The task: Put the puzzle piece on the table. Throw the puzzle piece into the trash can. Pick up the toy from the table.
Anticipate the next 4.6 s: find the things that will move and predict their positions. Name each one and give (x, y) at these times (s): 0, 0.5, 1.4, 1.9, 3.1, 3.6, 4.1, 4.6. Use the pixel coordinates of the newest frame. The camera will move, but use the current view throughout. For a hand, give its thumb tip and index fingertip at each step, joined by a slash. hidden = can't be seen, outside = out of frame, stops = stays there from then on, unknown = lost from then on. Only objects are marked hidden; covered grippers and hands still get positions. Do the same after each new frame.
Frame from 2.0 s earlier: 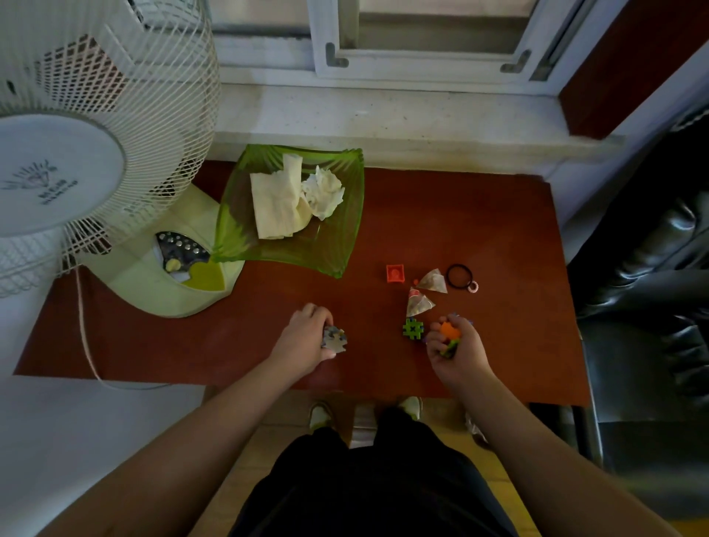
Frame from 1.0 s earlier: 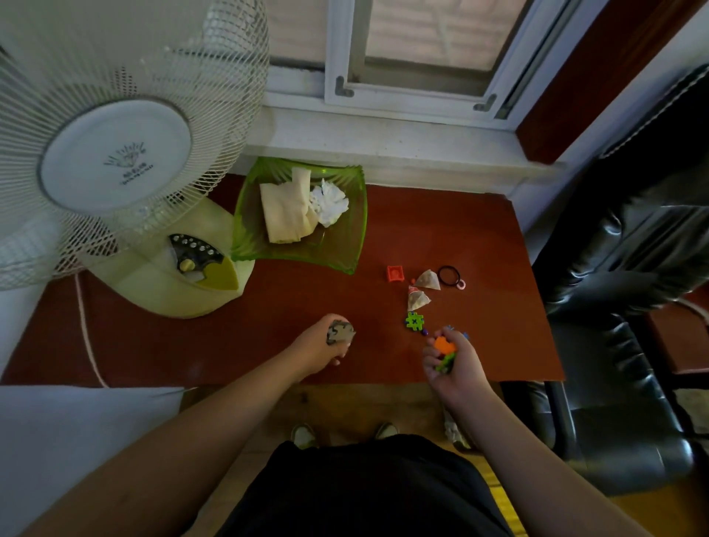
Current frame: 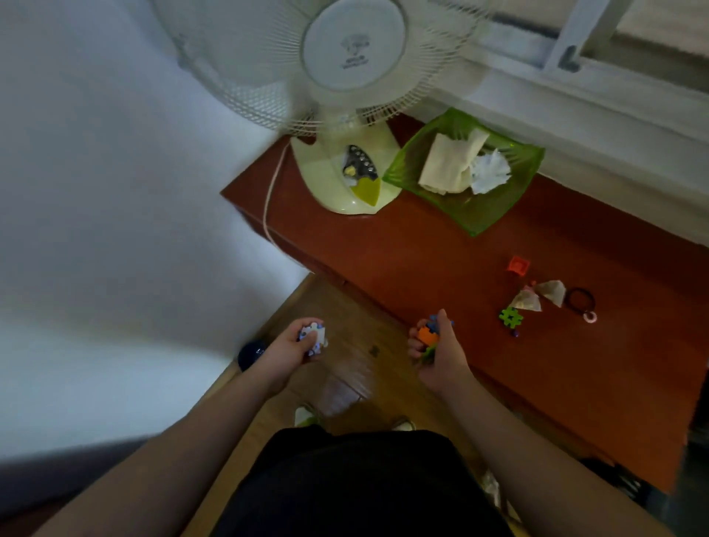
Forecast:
gray puzzle pieces: (314, 338) (185, 374) (198, 374) (233, 367) hidden hidden hidden hidden
bunch of orange, green and blue toy pieces: (428, 337) (281, 328) (252, 323) (272, 335) (246, 308) (355, 314) (518, 352) (558, 361)
left hand: (316, 333)/(322, 327) (182, 370)/(191, 361) (205, 379)/(197, 377) (233, 368)/(229, 368) (198, 343)/(203, 350) (244, 303)/(243, 310) (393, 299)/(385, 308) (474, 308)/(478, 306)
right hand: (437, 311)/(416, 325) (278, 306)/(268, 323) (249, 306)/(240, 318) (268, 321)/(263, 332) (244, 291)/(238, 305) (362, 289)/(345, 300) (531, 329)/(514, 336) (565, 338)/(554, 346)

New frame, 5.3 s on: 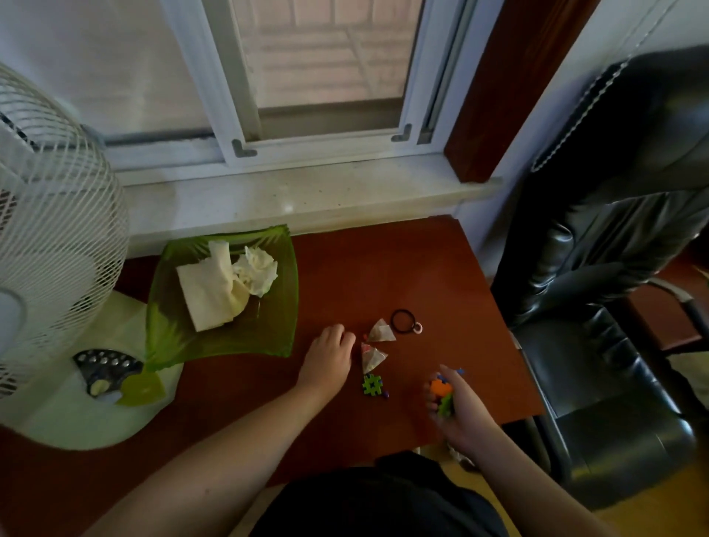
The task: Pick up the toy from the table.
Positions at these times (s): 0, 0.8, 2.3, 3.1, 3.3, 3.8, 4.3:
bunch of orange, green and blue toy pieces: (442, 391) (448, 357) (436, 383) (385, 391) (385, 393) (404, 385) (422, 397)
green gear-shaped toy piece: (372, 384) (372, 384) (364, 376) (339, 391) (332, 394) (306, 392) (326, 368)
pyramid tea bag: (372, 358) (376, 353) (324, 355) stops
small purple bead: (385, 395) (385, 395) (385, 395) hidden hidden hidden (412, 384)
left hand: (344, 354)/(348, 341) (373, 354)/(363, 354) (371, 380)/(369, 366) (340, 375)/(344, 379) (335, 375)/(339, 382) (309, 372)/(312, 384) (340, 368)/(331, 331)
right hand: (436, 366)/(428, 377) (438, 336)/(437, 349) (420, 363)/(420, 372) (379, 396)/(385, 389) (379, 400)/(386, 390) (389, 390)/(391, 397) (409, 378)/(409, 381)

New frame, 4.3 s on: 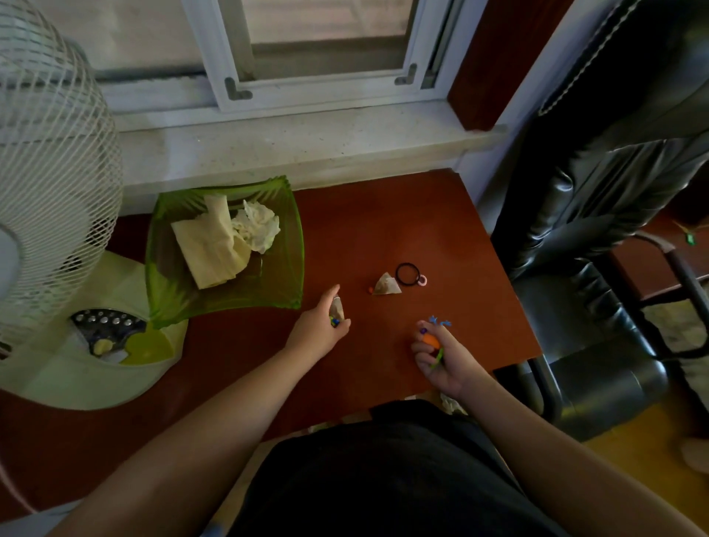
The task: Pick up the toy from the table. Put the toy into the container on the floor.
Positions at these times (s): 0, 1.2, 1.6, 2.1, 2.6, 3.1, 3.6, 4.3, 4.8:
bunch of orange, green and blue toy pieces: (432, 341) (563, 459) outside outside outside outside outside outside outside
red square toy block: hidden (389, 364) (527, 494) outside outside outside outside outside outside
green gear-shaped toy piece: (335, 321) (410, 367) (575, 526) outside outside outside outside outside outside
pyramid tea bag: (336, 308) (422, 363) outside outside outside outside outside outside outside
small purple bead: (422, 330) (565, 446) outside outside outside outside outside outside outside
left hand: (349, 320)/(337, 285) (427, 363)/(426, 366) outside outside outside outside outside outside outside
right hand: (420, 324)/(419, 328) (570, 439)/(563, 444) outside outside outside outside outside outside outside

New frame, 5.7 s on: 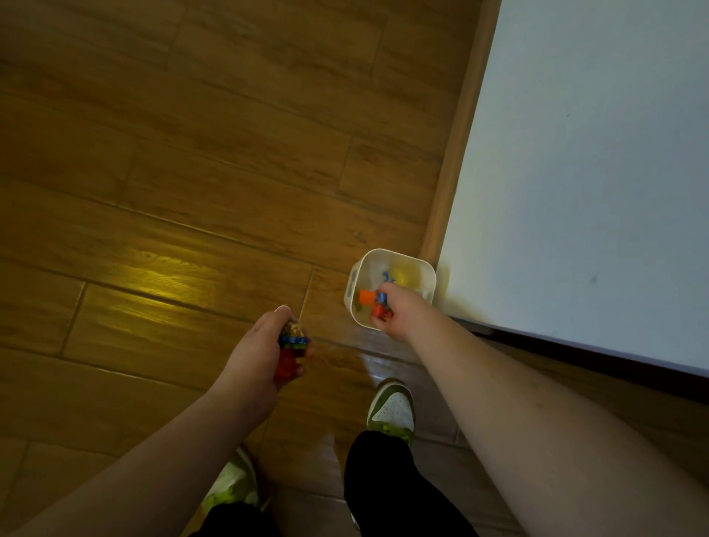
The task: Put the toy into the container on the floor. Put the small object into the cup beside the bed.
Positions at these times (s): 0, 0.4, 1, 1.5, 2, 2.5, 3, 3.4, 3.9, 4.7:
red square toy block: (286, 365) (317, 355) (366, 327) (400, 308) (372, 270) (372, 270) hidden hidden hidden hidden
green gear-shaped toy piece: (294, 343) (323, 333) (399, 311) (381, 289) (390, 278) (390, 278) hidden hidden hidden hidden
pyramid tea bag: (294, 331) (321, 320) (405, 295) (349, 296) (297, 311) outside hidden hidden hidden hidden
small purple bead: (374, 280) (364, 268) (364, 268) (364, 268) hidden hidden hidden hidden hidden hidden
left hand: (292, 310)/(300, 320) (309, 298)/(323, 307) (387, 265)/(398, 267) (337, 282)/(353, 286) (286, 289)/(300, 293) outside unknown
right hand: (372, 288)/(373, 291) (389, 308)/(371, 309) (415, 284)/(383, 283) (417, 283)/(399, 283) (414, 311)/(389, 309) (111, 514)/(85, 519) unknown

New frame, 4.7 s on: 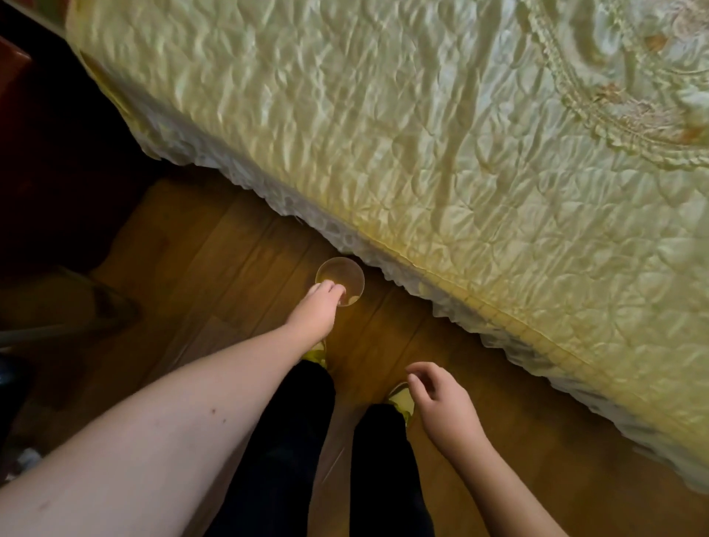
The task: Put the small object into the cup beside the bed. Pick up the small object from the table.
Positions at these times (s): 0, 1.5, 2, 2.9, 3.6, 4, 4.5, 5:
left hand: (322, 307)/(341, 293) outside unknown
right hand: (407, 376)/(403, 365) outside unknown

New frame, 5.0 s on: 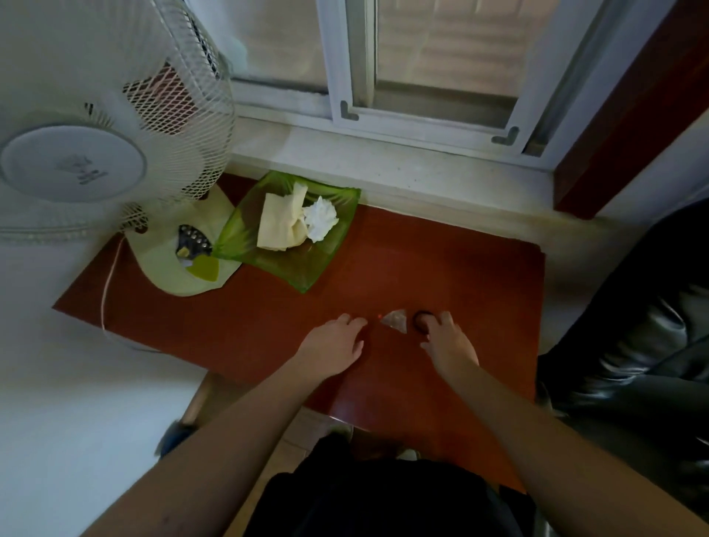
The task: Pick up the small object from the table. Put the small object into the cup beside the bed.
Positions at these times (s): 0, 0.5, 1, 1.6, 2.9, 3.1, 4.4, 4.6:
pyramid tea bag: (395, 321) (395, 321) (388, 318) (399, 319) outside outside hidden hidden
black hair tie with pink charm: (423, 322) (423, 322) (398, 321) (405, 321) outside outside hidden hidden
small red bead: (380, 317) (379, 313) hidden hidden (500, 516) outside hidden hidden
left hand: (361, 340)/(365, 317) (375, 317)/(385, 307) (371, 318)/(370, 315) (367, 314)/(364, 315) (506, 515)/(494, 531) outside unknown
right hand: (424, 341)/(424, 318) (422, 322)/(426, 319) (386, 328)/(392, 320) (400, 321)/(403, 319) outside outside unknown

